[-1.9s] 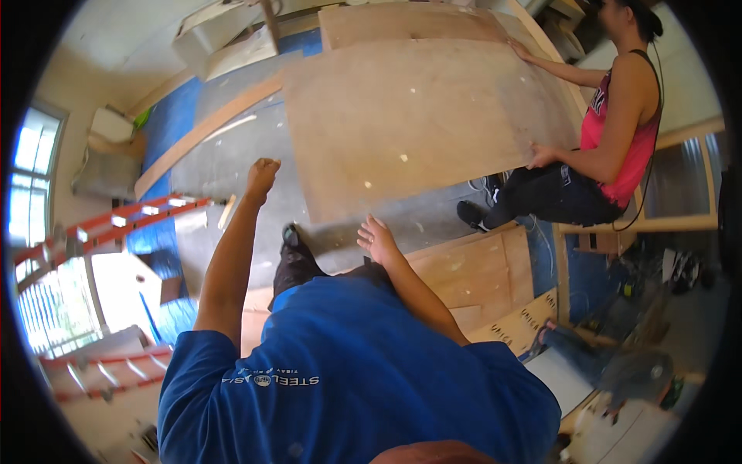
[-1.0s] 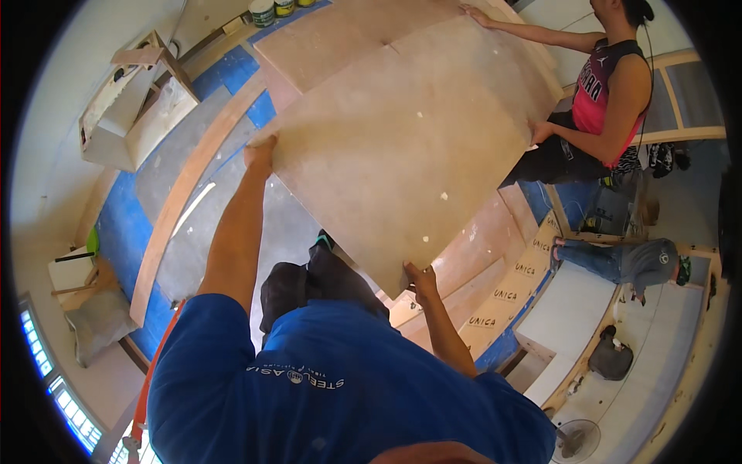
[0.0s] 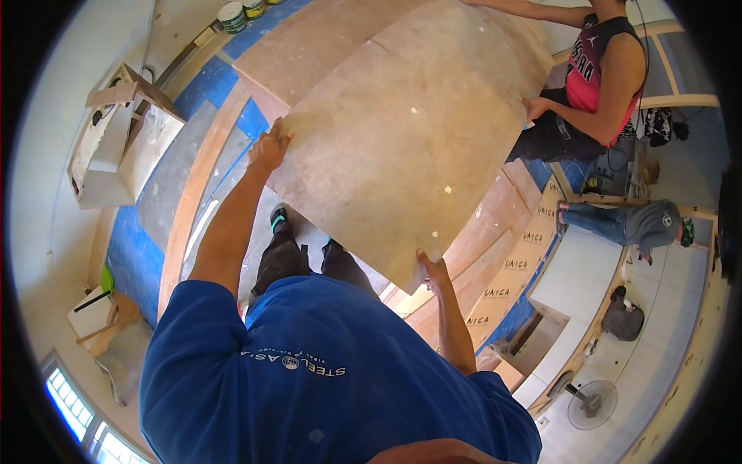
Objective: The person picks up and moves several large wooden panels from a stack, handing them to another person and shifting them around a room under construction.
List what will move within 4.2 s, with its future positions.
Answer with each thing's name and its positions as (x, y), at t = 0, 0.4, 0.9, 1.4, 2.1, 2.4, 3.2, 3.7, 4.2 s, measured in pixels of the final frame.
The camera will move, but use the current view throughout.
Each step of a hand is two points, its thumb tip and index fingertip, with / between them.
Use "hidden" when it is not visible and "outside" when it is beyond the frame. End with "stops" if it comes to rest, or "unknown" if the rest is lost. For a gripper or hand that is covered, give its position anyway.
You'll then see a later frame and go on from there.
short plywood panel with white spots: (377, 168) (376, 168) (374, 164) (372, 161) (370, 151) (370, 144) (355, 136) (352, 137) (345, 133)
large plywood panel: (470, 52) (472, 53) (470, 47) (469, 47) (464, 41) (465, 38) (458, 30) (451, 31) (440, 29)
left hand: (289, 136)/(278, 119) (287, 136)/(276, 119) (287, 132)/(277, 115) (281, 128)/(271, 112) (271, 124)/(263, 108) (270, 122)/(261, 108) (265, 113)/(256, 99) (262, 115)/(254, 100) (257, 110)/(250, 94)
right hand: (420, 252)/(424, 248) (419, 251)/(424, 248) (419, 248)/(422, 247) (414, 245)/(416, 243) (408, 238)/(407, 243) (404, 239)/(403, 245) (398, 232)/(398, 238) (397, 231)/(397, 235) (390, 227)/(391, 231)

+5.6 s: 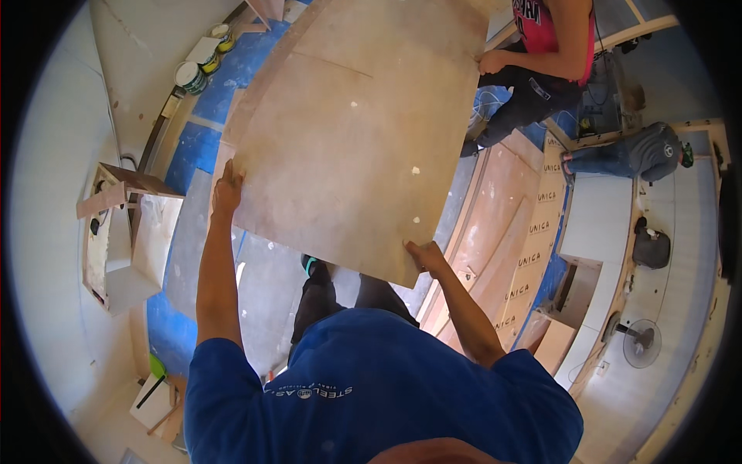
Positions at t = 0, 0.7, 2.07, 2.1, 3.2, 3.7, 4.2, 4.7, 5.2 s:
short plywood panel with white spots: (336, 165) (329, 169) (311, 157) (310, 156) (288, 148) (287, 148) (282, 144) stops
large plywood panel: (392, 29) (386, 28) (368, 14) (367, 14) (345, 9) (335, 28) (337, 28) (342, 12) (344, 5)
left hand: (241, 173)/(230, 160) (236, 171)/(224, 159) (212, 162)/(203, 150) (211, 162)/(202, 150) (196, 158)/(188, 149) (193, 154)/(185, 143) (188, 152)/(181, 141) (187, 154)/(180, 143) (186, 156)/(178, 151)
right hand: (408, 243)/(409, 248) (403, 241)/(405, 243) (375, 231)/(381, 236) (374, 230)/(380, 235) (354, 225)/(361, 231) (345, 221)/(354, 222) (337, 217)/(346, 218) stops

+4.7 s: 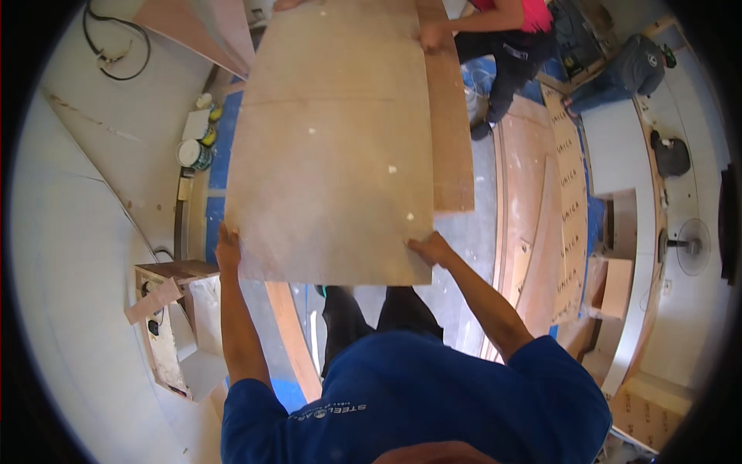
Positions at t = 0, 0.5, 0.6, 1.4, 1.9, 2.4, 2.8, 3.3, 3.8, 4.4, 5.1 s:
short plywood panel with white spots: (330, 191) (329, 193) (329, 191) (321, 193) (312, 191) (313, 189) (308, 192) (307, 192) (301, 194) (297, 192) (299, 219)
large plywood panel: (339, 46) (339, 41) (339, 39) (331, 61) (320, 41) (325, 41) (321, 58) (319, 57) (314, 52) stops
left hand: (234, 230)/(222, 222) (235, 233)/(223, 231) (235, 231)/(226, 235) (227, 231)/(218, 237) (223, 234)/(216, 240) (220, 231)/(213, 236) (213, 232)/(206, 237) (213, 232)/(204, 237) (209, 236)/(201, 241) (204, 231)/(196, 236) (217, 266)/(207, 272)
right hand: (407, 242)/(413, 233) (407, 244)/(414, 238) (408, 243)/(414, 236) (400, 244)/(409, 236) (393, 243)/(402, 237) (392, 245)/(402, 236) (384, 244)/(395, 233) (383, 244)/(397, 233) (373, 244)/(388, 233) (370, 243)/(384, 232) (386, 272)/(396, 258)

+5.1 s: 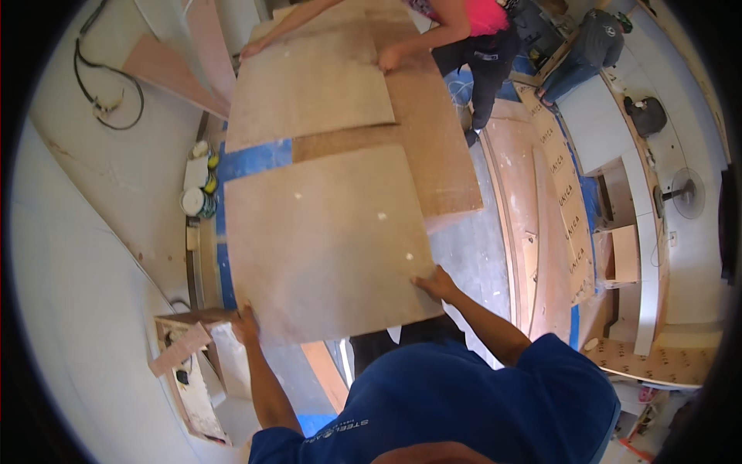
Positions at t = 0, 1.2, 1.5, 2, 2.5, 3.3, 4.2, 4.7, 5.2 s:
short plywood panel with white spots: (325, 244) (527, 182) (536, 141) (532, 87) (502, 91) (493, 89) stops
black power cable: hidden (393, 131) (393, 131) (393, 131) (393, 131) (443, 134) (435, 147) (417, 138) (417, 138)
left hand: (246, 305)/(235, 313) (553, 187)/(549, 180) (557, 129)/(551, 124) (541, 84)/(537, 82) (484, 103)/(482, 104) (454, 91)/(457, 91) (444, 107)/(441, 109) (481, 111)/(480, 114) (562, 147)/(565, 154)
right hand: (414, 280)/(419, 266) (597, 293)/(595, 297) (588, 247)/(585, 248) (557, 101)/(555, 90) (531, 87)/(528, 86) (447, 82)/(447, 97) (443, 91)/(442, 96) (471, 93)/(468, 92) (523, 73)/(522, 75)

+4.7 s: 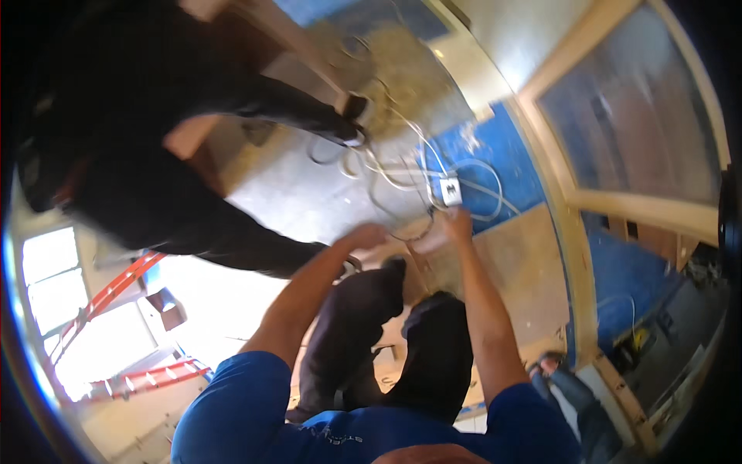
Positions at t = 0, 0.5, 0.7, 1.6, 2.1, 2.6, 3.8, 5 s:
left hand: (382, 239)/(380, 238) (269, 391)/(268, 393) (251, 392)/(258, 395) (190, 377)/(197, 377) (165, 296)/(167, 293) (155, 278)/(158, 280) (143, 183)/(143, 186) (113, 155)/(116, 155)
right hand: (439, 213)/(451, 208) (474, 355)/(476, 351) (485, 396)/(488, 390) (193, 318)/(202, 312) (131, 233)/(136, 222) (139, 206)/(147, 204) (162, 242)/(169, 247) unknown

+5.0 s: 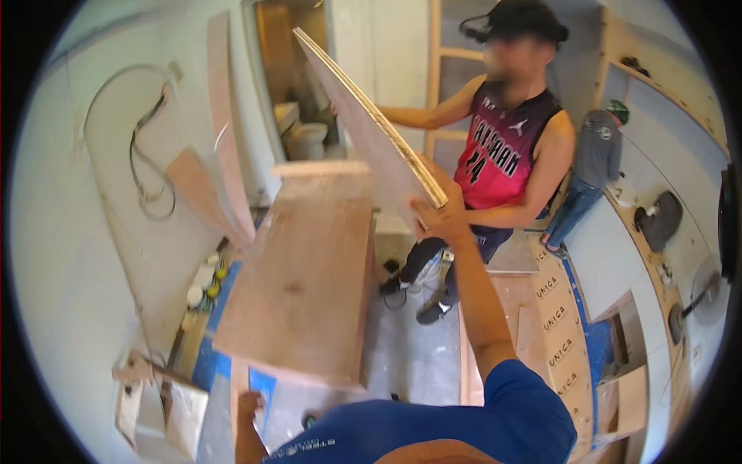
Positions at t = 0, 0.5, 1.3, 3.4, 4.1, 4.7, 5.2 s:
large plywood panel: (377, 139) (368, 172) (558, 329) (563, 429) (560, 421) (536, 399) (523, 402)
left hand: (255, 394)/(259, 394) (323, 265)/(309, 232) (447, 226)/(453, 199) (588, 440)/(589, 432) (577, 431)/(580, 424) (556, 417)/(558, 410) (545, 418)/(545, 411)
right hand: (405, 198)/(422, 153) (394, 165)/(407, 145) unknown

